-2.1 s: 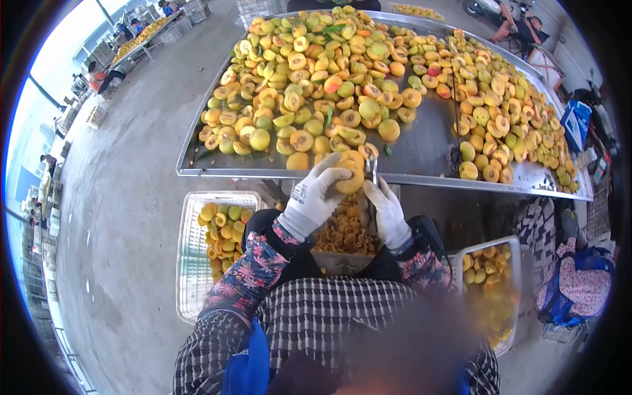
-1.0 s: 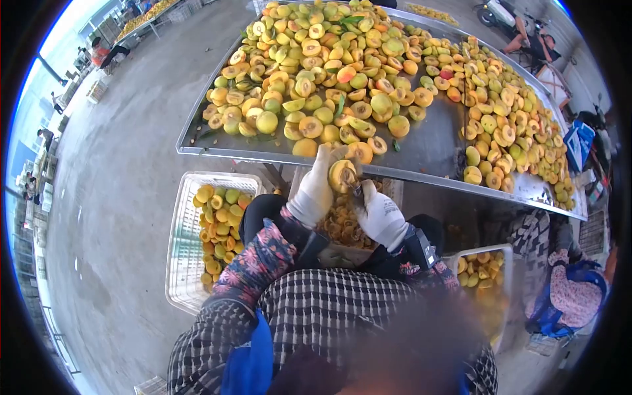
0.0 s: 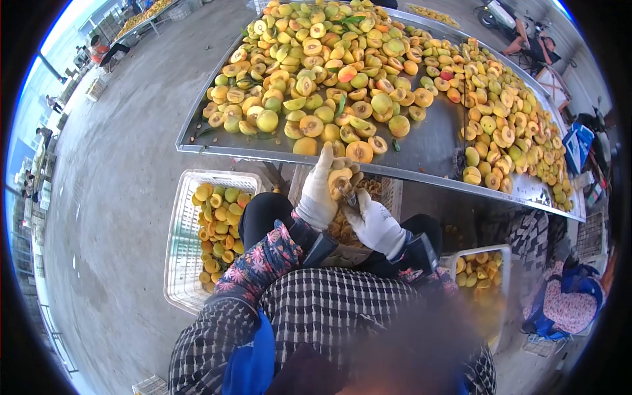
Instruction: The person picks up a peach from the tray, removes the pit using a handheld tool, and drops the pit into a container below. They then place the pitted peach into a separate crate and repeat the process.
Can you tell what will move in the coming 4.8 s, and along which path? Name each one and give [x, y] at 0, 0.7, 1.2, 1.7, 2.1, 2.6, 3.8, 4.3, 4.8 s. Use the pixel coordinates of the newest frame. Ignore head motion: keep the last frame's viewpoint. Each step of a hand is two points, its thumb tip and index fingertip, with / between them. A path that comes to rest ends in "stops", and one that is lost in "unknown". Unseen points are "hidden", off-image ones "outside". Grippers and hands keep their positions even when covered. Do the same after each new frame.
metal pitting tool: [351, 195] [357, 201] [358, 202] [365, 199] [369, 204] [375, 214] [363, 189] [356, 191] [355, 200]
yellow peach half: [340, 183] [351, 183] [358, 188] [366, 186] [366, 189] hidden hidden hidden hidden
yellow peach half: [335, 150] [335, 150] [335, 150] [335, 150] [335, 150] [335, 150] [345, 176] [349, 177] [349, 185]
left hand: [326, 150]/[341, 161] [352, 160]/[357, 176] [367, 168]/[366, 180] [375, 167]/[374, 182] [365, 160]/[375, 176] [289, 143]/[282, 140] [337, 157]/[349, 160] [333, 155]/[354, 162] [339, 159]/[355, 174]
right hand: [346, 210]/[354, 195] [352, 214]/[355, 202] [356, 211]/[353, 208] [365, 209]/[363, 215] [379, 212]/[371, 224] [378, 228]/[383, 206] [354, 203]/[354, 193] [354, 204]/[361, 192] [352, 208]/[360, 199]

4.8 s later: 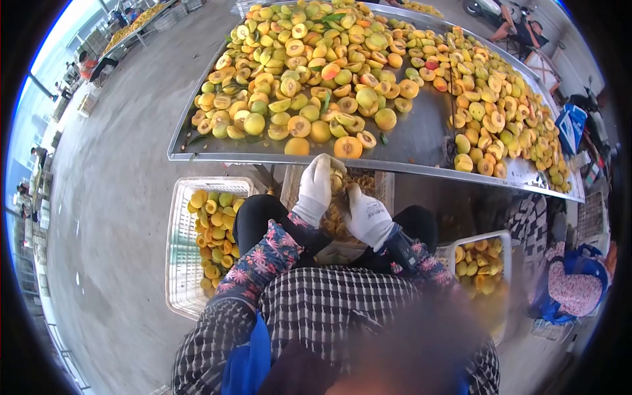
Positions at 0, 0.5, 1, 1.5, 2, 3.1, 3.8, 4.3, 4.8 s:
metal pitting tool: [344, 196] [341, 202] hidden hidden hidden [345, 197] [348, 195] [348, 191] [333, 171]
orange-yellow peach half: [296, 147] [296, 147] [296, 147] [296, 147] [296, 147] [296, 147] [296, 147] [300, 138] [324, 162]
left hand: [324, 156]/[341, 169] [325, 159]/[340, 170] [321, 152]/[336, 161] [319, 153]/[331, 175] [318, 156]/[336, 173] [311, 149]/[337, 165] [282, 146]/[268, 138] [288, 131]/[300, 121] [300, 141]/[323, 143]
right hand: [341, 204]/[348, 194] [336, 210]/[341, 199] [338, 197]/[335, 184] [333, 203]/[334, 190] [341, 205]/[339, 190] [353, 203]/[345, 216] [349, 206]/[348, 212] [345, 210]/[347, 203] [331, 189]/[340, 176]

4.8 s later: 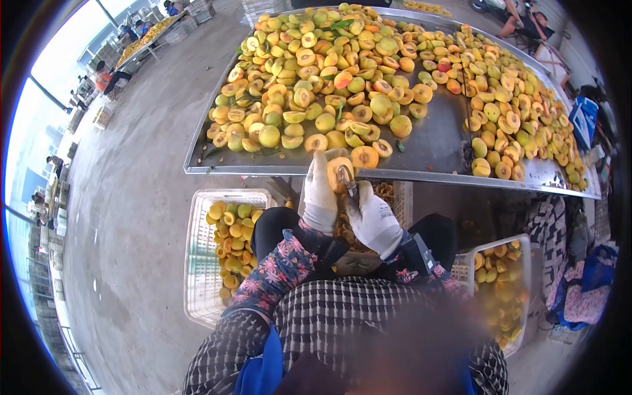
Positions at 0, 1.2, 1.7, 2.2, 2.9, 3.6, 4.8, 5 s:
metal pitting tool: [349, 183] [359, 202] [383, 221] [374, 226] [338, 175] [355, 186] [359, 200] [357, 201]
orange-yellow peach half: [340, 174] [357, 189] hidden hidden hidden hidden hidden hidden
yellow peach half: [316, 144] [316, 144] [316, 144] [322, 146] [332, 168] [343, 175] [348, 185] [350, 185]
left hand: [314, 154]/[337, 154] [348, 160]/[362, 171] [276, 163]/[270, 159] [327, 149]/[318, 133] [298, 145]/[330, 146] [327, 148]/[347, 153] [333, 156]/[353, 171] [336, 155]/[355, 172]
right hand: [347, 201]/[356, 188] [368, 211]/[359, 222] [386, 232]/[387, 215] [377, 238]/[379, 215] [343, 196]/[350, 177] [359, 201]/[363, 181] [364, 218]/[367, 198] [360, 223]/[361, 197]

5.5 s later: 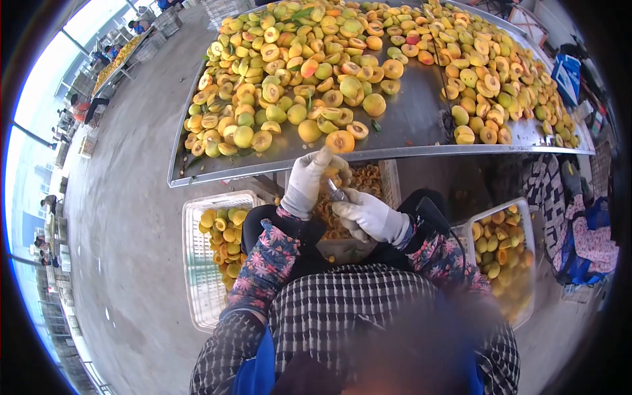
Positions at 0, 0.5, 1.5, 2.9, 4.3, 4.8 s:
metal pitting tool: [336, 192] [347, 192] [371, 203] [343, 188] [370, 190] [365, 192]
yellow peach half: [330, 170] [342, 180] hidden hidden hidden hidden
large orange peach half: [340, 142] [340, 142] [340, 142] [332, 177] hidden hidden
left hand: [327, 147]/[342, 169] [328, 145]/[345, 159] [337, 143]/[318, 142] [305, 150]/[333, 156] [265, 149]/[252, 139] [309, 123]/[307, 117]
right hand: [336, 206]/[332, 206] [357, 198]/[348, 210] [373, 212]/[373, 192] [347, 202]/[349, 197] [369, 204]/[372, 209] [364, 208]/[366, 209]

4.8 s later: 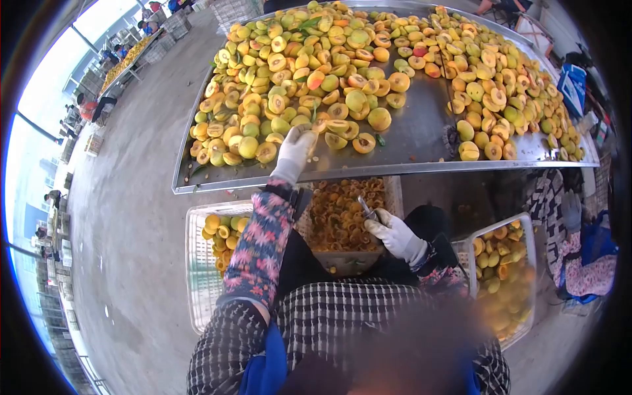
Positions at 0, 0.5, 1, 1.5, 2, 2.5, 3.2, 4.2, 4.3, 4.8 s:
metal pitting tool: [367, 209] [343, 188] [342, 202] [341, 202] [347, 202] [343, 202] [343, 198] [349, 209] [354, 210] [373, 216]
yellow peach half: [310, 140] [332, 173] [335, 180] [334, 181] [338, 182] [339, 192] [345, 191] [341, 185] [338, 181] hidden
left hand: [313, 137]/[312, 131] [310, 156]/[330, 155] [320, 162]/[335, 168] [321, 167]/[339, 170] [329, 166]/[345, 175] [320, 159]/[343, 174] [330, 163]/[346, 177] [316, 160]/[338, 164] [310, 158]/[333, 160] [237, 193]/[236, 182]
right hand: [366, 225]/[367, 226] [342, 198]/[349, 184] [339, 212]/[347, 203] [341, 217]/[339, 211] [346, 214]/[344, 215] [341, 217]/[337, 221] [344, 223]/[344, 217] [351, 226]/[350, 225] [355, 228]/[355, 224] [377, 223]/[372, 199]

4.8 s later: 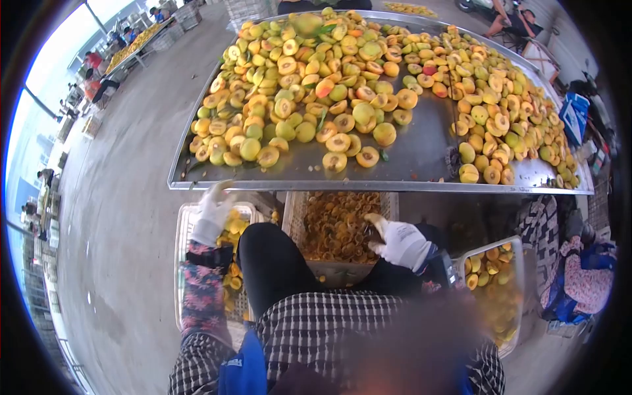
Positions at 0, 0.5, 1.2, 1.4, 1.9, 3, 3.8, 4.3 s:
metal pitting tool: [372, 231] [433, 97] [346, 83] [364, 64] [393, 42] [356, 76] [414, 191] [392, 213]
heap of peach halves: [298, 92] [298, 92] [307, 117] [308, 112] [313, 107] [319, 131] [325, 123] [325, 123]
left hand: [236, 195]/[236, 184] [222, 130]/[207, 124] [250, 116]/[248, 108] [255, 110]/[257, 108] [273, 60]/[267, 59] [317, 98]/[313, 95] [329, 169]/[330, 153] [338, 168]/[340, 160]
right hand: [375, 238]/[372, 214] [423, 105]/[425, 101] [343, 93]/[343, 91] [363, 74]/[363, 70] [388, 47]/[390, 46] [351, 87]/[351, 85] [398, 197]/[396, 189] [385, 231]/[381, 224]

